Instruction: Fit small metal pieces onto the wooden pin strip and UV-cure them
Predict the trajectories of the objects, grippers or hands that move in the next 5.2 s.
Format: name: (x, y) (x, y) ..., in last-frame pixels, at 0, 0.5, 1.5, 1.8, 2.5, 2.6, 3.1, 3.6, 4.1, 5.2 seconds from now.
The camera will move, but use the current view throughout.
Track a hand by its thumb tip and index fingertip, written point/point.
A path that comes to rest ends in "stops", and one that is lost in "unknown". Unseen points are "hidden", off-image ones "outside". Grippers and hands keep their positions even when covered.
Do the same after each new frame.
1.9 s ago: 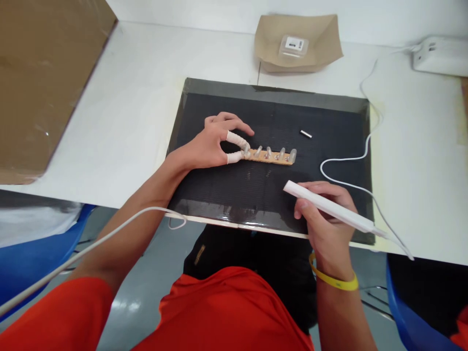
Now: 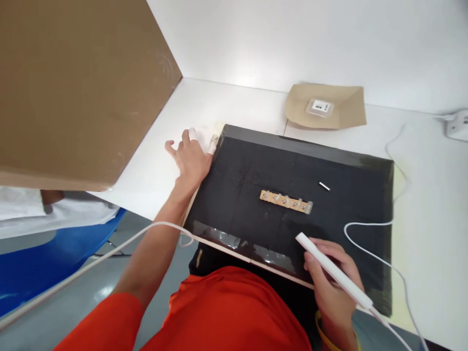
white UV curing pen: (333, 270) (328, 274) (326, 273) (325, 273) (324, 272) (324, 273) (353, 291) (362, 295) (357, 290) (364, 294)
small metal peg with clear tip: (276, 197) (276, 197) (276, 195) (277, 195) (277, 197) (276, 198) (281, 253) (295, 251) (298, 246) (303, 244)
left hand: (214, 135)/(200, 129) (266, 216)/(275, 171) (274, 197)/(274, 198) (275, 196)/(274, 199) (276, 197)/(273, 201) (276, 198)/(272, 201) (280, 254)/(283, 260) (294, 254)/(292, 255) (297, 248)/(294, 248) (303, 247)/(299, 240)
right hand: (302, 253)/(313, 250) (304, 258)/(311, 257) (299, 255)/(308, 253) (299, 255)/(307, 253) (299, 255)/(305, 252) (298, 256)/(306, 254) (316, 266)/(330, 269) (323, 268)/(334, 270) (319, 265)/(329, 266) (327, 267)/(339, 267)

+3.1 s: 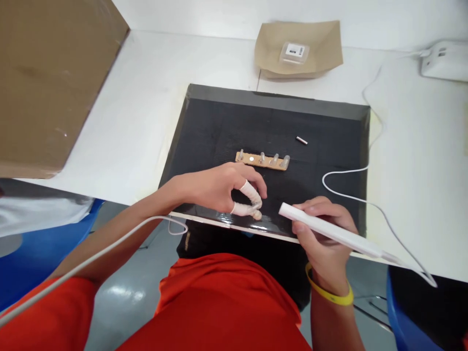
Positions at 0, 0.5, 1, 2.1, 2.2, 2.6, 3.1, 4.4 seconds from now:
white UV curing pen: (329, 230) (338, 233) (333, 230) (340, 233) (341, 234) (341, 235) (351, 240) (386, 255)
small metal peg with clear tip: (258, 211) (274, 209) (277, 203) (283, 202) (283, 203) (284, 202) (285, 204) (290, 200)
left hand: (257, 212)/(260, 217) (272, 211)/(271, 214) (276, 205)/(274, 206) (283, 205)/(279, 200) (283, 203)/(280, 199) (283, 202)/(281, 200) (281, 205)/(281, 204) (285, 198)/(285, 205)
right hand: (294, 217)/(306, 214) (301, 218)/(310, 216) (298, 217)/(306, 214) (306, 218)/(316, 214) (307, 219)/(317, 214) (307, 219)/(317, 216) (309, 223)/(321, 219) (316, 227)/(334, 223)

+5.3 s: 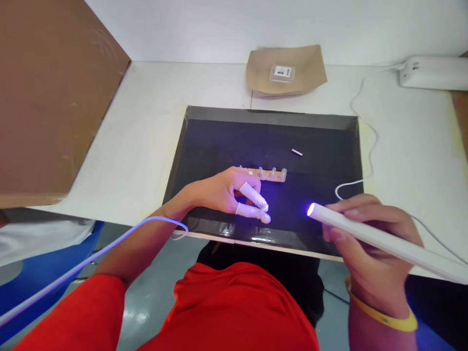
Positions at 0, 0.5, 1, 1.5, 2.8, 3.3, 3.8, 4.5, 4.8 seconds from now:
white UV curing pen: (388, 244) (360, 249) (342, 239) (327, 243) (411, 253) (400, 251) (391, 243) (376, 241) (368, 243)
small metal peg with clear tip: (265, 214) (265, 205) (289, 168) (291, 168) (302, 253) (302, 248) (299, 193) (294, 198) (295, 193)
left hand: (262, 220)/(267, 216) (260, 208)/(267, 207) (287, 168)/(277, 169) (289, 171)/(283, 167) (291, 255)/(305, 258) (291, 247)/(306, 253) (291, 192)/(294, 190) (282, 197)/(290, 197) (285, 190)/(289, 191)
right hand: (322, 227)/(345, 218) (306, 230)/(319, 225) (299, 208)/(320, 208) (289, 214)/(311, 213) (351, 254)/(370, 245) (348, 253)/(359, 242) (335, 225)/(354, 218) (329, 221)/(342, 218) (324, 223)/(336, 218)

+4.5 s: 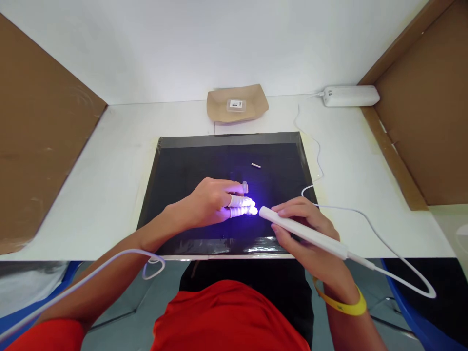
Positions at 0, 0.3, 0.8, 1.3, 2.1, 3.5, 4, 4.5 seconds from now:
white UV curing pen: (303, 232) (301, 235) (295, 230) (292, 228) (294, 237) (325, 253) (304, 243) (315, 239)
small metal peg with clear tip: (254, 207) (253, 203) (256, 195) (258, 195) (260, 197) (266, 216) (277, 181) (271, 196)
left hand: (244, 207)/(251, 207) (245, 201)/(249, 202) (250, 190)/(240, 197) (250, 190)/(243, 196) (251, 193)/(247, 194) (260, 219)/(264, 216) (273, 181)/(273, 178) (267, 196)/(265, 192)
right hand: (275, 222)/(277, 217) (273, 224)/(275, 218) (271, 215)/(273, 212) (270, 217)/(271, 210) (268, 223)/(270, 215) (285, 239)/(294, 233) (278, 216)/(293, 215) (284, 220)/(299, 216)

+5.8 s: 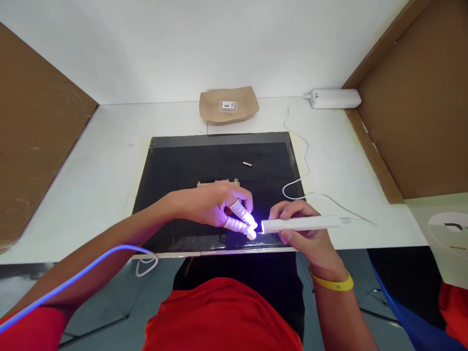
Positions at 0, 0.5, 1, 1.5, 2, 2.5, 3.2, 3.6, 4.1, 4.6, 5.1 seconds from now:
white UV curing pen: (301, 224) (292, 226) (280, 231) (293, 228) (304, 221) (301, 227) (284, 235) (285, 234) (284, 235) (290, 233) (285, 235)
small metal peg with clear tip: (254, 230) (257, 194) (258, 192) (255, 200) (253, 218) (254, 213) (258, 196) (257, 195) (256, 196) (184, 186) (209, 187)
left hand: (246, 233)/(253, 233) (250, 196)/(253, 195) (245, 191)/(252, 193) (249, 202)/(252, 200) (249, 224)/(253, 220) (246, 217)/(252, 213) (246, 193)/(255, 195) (246, 195)/(251, 195) (246, 194)/(252, 196) (184, 188)/(186, 186) (205, 187)/(207, 187)
right hand: (276, 229)/(283, 221) (266, 220)/(273, 216) (259, 216)/(265, 213) (268, 215)/(276, 210) (278, 213)/(284, 209) (274, 221)/(280, 216) (260, 222)/(267, 218) (261, 220)/(269, 217) (260, 221)/(267, 217) (268, 222)/(274, 218) (265, 224)/(270, 220)

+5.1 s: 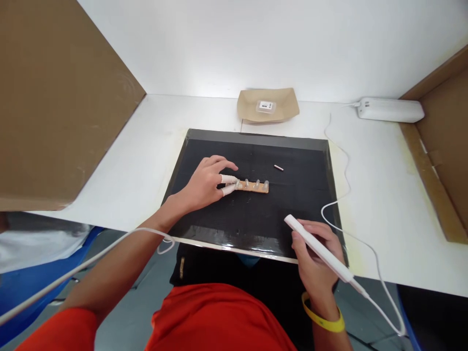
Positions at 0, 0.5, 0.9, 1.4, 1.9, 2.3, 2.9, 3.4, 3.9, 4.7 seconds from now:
left hand: (235, 182)/(236, 182) (237, 183)/(236, 186) (235, 194)/(240, 174) (237, 187)/(236, 183) (237, 180)/(236, 184) (237, 180)/(238, 183) (239, 186)/(238, 185) (241, 188)/(238, 184) (240, 194)/(243, 178) (239, 185)/(235, 185)

